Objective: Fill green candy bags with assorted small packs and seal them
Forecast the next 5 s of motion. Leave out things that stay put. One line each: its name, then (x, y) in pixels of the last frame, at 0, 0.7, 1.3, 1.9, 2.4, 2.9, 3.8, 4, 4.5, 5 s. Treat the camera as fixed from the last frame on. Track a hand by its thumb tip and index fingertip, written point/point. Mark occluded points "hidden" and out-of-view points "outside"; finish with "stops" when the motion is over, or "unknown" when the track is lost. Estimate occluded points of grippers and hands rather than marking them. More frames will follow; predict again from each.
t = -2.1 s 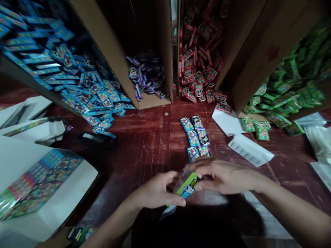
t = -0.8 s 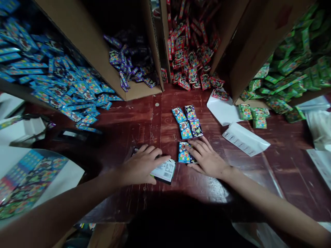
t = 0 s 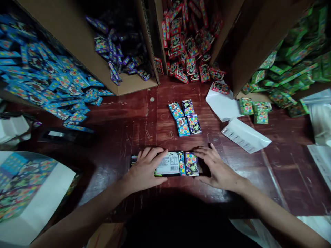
green candy bag: (157, 164) (163, 161) (173, 162) (175, 163) (174, 153) (174, 153) (174, 153) (174, 153) (176, 157) (175, 158)
small purple candy pack: (191, 164) (206, 146) (204, 144) (202, 163) hidden hidden hidden hidden hidden hidden
small red candy pack: hidden hidden hidden hidden hidden (203, 100) (237, 169) (233, 171) (226, 173) (208, 165)
small green candy pack: (261, 116) (261, 116) (261, 116) (261, 116) (261, 116) (273, 110) (244, 177) (244, 175) (240, 178) (218, 170)
left hand: (162, 176)/(168, 152) (170, 172)/(173, 149) (182, 175)/(182, 150) (180, 177)/(184, 150) (180, 77)/(186, 72) (207, 106)/(206, 89) (238, 173)/(248, 156) (230, 184)/(239, 154) (220, 186)/(228, 150) (188, 175)/(193, 149)
right hand: (195, 179)/(192, 154) (204, 154)/(212, 146) (215, 154)/(199, 136) (204, 179)/(195, 151) (269, 111)/(286, 88) (266, 123)/(274, 97) (246, 190)/(253, 159) (245, 188)/(255, 158) (231, 186)/(237, 159) (209, 176)/(209, 152)

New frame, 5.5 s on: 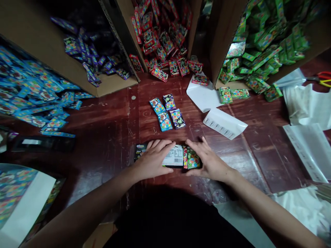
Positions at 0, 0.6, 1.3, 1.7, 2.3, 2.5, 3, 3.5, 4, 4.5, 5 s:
green candy bag: (160, 156) (165, 155) (176, 168) (175, 167) (179, 169) (179, 168) (177, 165) stops
small green candy pack: (193, 158) (191, 150) hidden hidden hidden hidden hidden hidden hidden hidden hidden
white sticker sheet: (224, 124) (224, 124) (224, 124) (224, 124) (224, 124) (224, 124) (219, 130) (214, 133) (210, 138) (214, 138) (211, 137)
left hand: (172, 170)/(176, 145) (178, 164)/(178, 141) (169, 146)/(171, 141) (167, 142)/(168, 135) (177, 146)/(178, 145) (177, 146)/(176, 146) (215, 135)/(221, 109) (210, 124)/(206, 127) (209, 124)/(206, 127) (209, 122)/(205, 125) (206, 124)/(203, 126)
right hand: (190, 175)/(189, 141) (193, 163)/(187, 142) (188, 149)/(190, 137) (186, 148)/(186, 140) (190, 149)/(188, 149) (195, 149)/(192, 144) (233, 136)/(228, 134) (241, 125)/(234, 129) (228, 131)/(227, 138) (235, 131)/(230, 137) (237, 126)/(234, 117)

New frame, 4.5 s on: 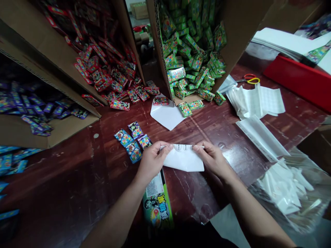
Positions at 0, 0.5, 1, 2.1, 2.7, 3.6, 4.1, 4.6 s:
green candy bag: (157, 200) (157, 200) (157, 200) (157, 209) (136, 173) (155, 217) (154, 219) (155, 221)
white sticker sheet: (184, 158) (181, 157) (177, 152) stops
left hand: (171, 146)/(171, 148) (171, 148)/(171, 148) (155, 162)/(153, 151) (142, 194)/(142, 189) (98, 214)/(88, 192) (128, 206)/(131, 203) (128, 202)/(129, 195) (130, 207)/(132, 206)
right hand: (196, 148)/(196, 153) (196, 143)/(192, 134) (201, 143)/(202, 125) (147, 187)/(129, 167) (160, 187)/(172, 156) (155, 200)/(162, 163) (152, 201)/(157, 165) (141, 206)/(150, 161)

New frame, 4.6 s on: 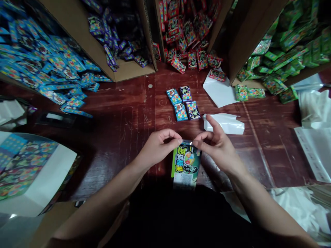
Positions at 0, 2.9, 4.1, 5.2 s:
green candy bag: (186, 164) hidden hidden (96, 148)
stack of green candy bags: hidden hidden outside (205, 159)
left hand: (182, 141)/(182, 142) (208, 122)/(211, 117) outside/(318, 129) (211, 150)/(209, 154)
right hand: (194, 142)/(207, 116) (311, 116)/(328, 113) outside outside

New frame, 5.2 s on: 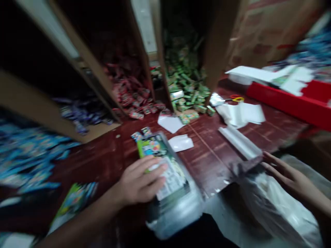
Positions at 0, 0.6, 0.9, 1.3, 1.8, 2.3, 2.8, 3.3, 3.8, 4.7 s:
stack of green candy bags: (168, 183) (115, 179) (122, 164) (120, 169) (118, 161) stops
green candy bag: hidden hidden hidden (107, 155) (102, 173) (125, 178) (125, 199) (107, 203) (115, 222) (119, 221)
small blue candy pack: (141, 150) (141, 150) (141, 150) (141, 150) (141, 150) (141, 150) (141, 150) (141, 150) (141, 150) (147, 165)
small purple candy pack: (150, 145) (150, 145) (150, 145) (150, 145) (150, 145) (150, 145) (150, 145) (150, 153) (151, 150) (154, 157)
left hand: (152, 171)/(150, 175) (104, 175)/(97, 169) (112, 159)/(107, 155) (109, 160)/(108, 156) (106, 171)/(106, 171) (128, 176)/(131, 174) (121, 206)/(123, 201) (122, 212)/(134, 187) (133, 222)/(132, 193) (147, 174)/(146, 163)
right hand: (258, 161)/(253, 155) (111, 173)/(117, 171) (119, 161)/(123, 157) (114, 153)/(110, 146) (110, 161)/(112, 151) (133, 162)/(134, 157) (136, 172)/(136, 166) (151, 162)/(144, 147) (143, 149)/(154, 139) (156, 166)/(148, 155)

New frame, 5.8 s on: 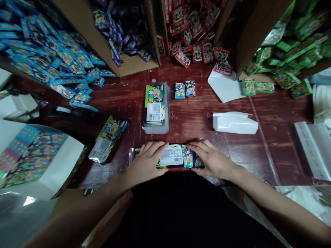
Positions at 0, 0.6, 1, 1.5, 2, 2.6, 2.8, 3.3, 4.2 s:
green candy bag: (159, 156) (171, 152) (183, 145) (185, 144) (189, 139) stops
small blue candy pack: (188, 156) (200, 159) (213, 148) hidden hidden hidden hidden hidden hidden
small purple candy pack: (199, 160) (200, 149) (214, 138) hidden hidden hidden hidden hidden hidden
small red candy pack: (224, 69) (224, 69) (224, 69) (224, 69) (221, 62) (234, 145) (232, 149) (234, 151) (241, 153)
small green candy pack: (249, 87) (249, 87) (249, 87) (249, 87) (246, 82) (263, 139) (252, 146) (245, 153) (246, 163)
left hand: (165, 166)/(169, 144) (177, 164)/(184, 143) (188, 156)/(190, 133) (185, 153)/(194, 132) (223, 66)/(233, 56) (249, 148)/(250, 131) (240, 165)/(252, 137) (241, 160)/(259, 138) (250, 167)/(253, 146)
right hand: (192, 167)/(185, 146) (207, 167)/(201, 146) (214, 157)/(216, 138) (212, 156)/(210, 145) (246, 93)/(253, 68) (283, 132)/(273, 129) (271, 156)/(281, 144) (252, 170)/(258, 149) (248, 172)/(261, 154)

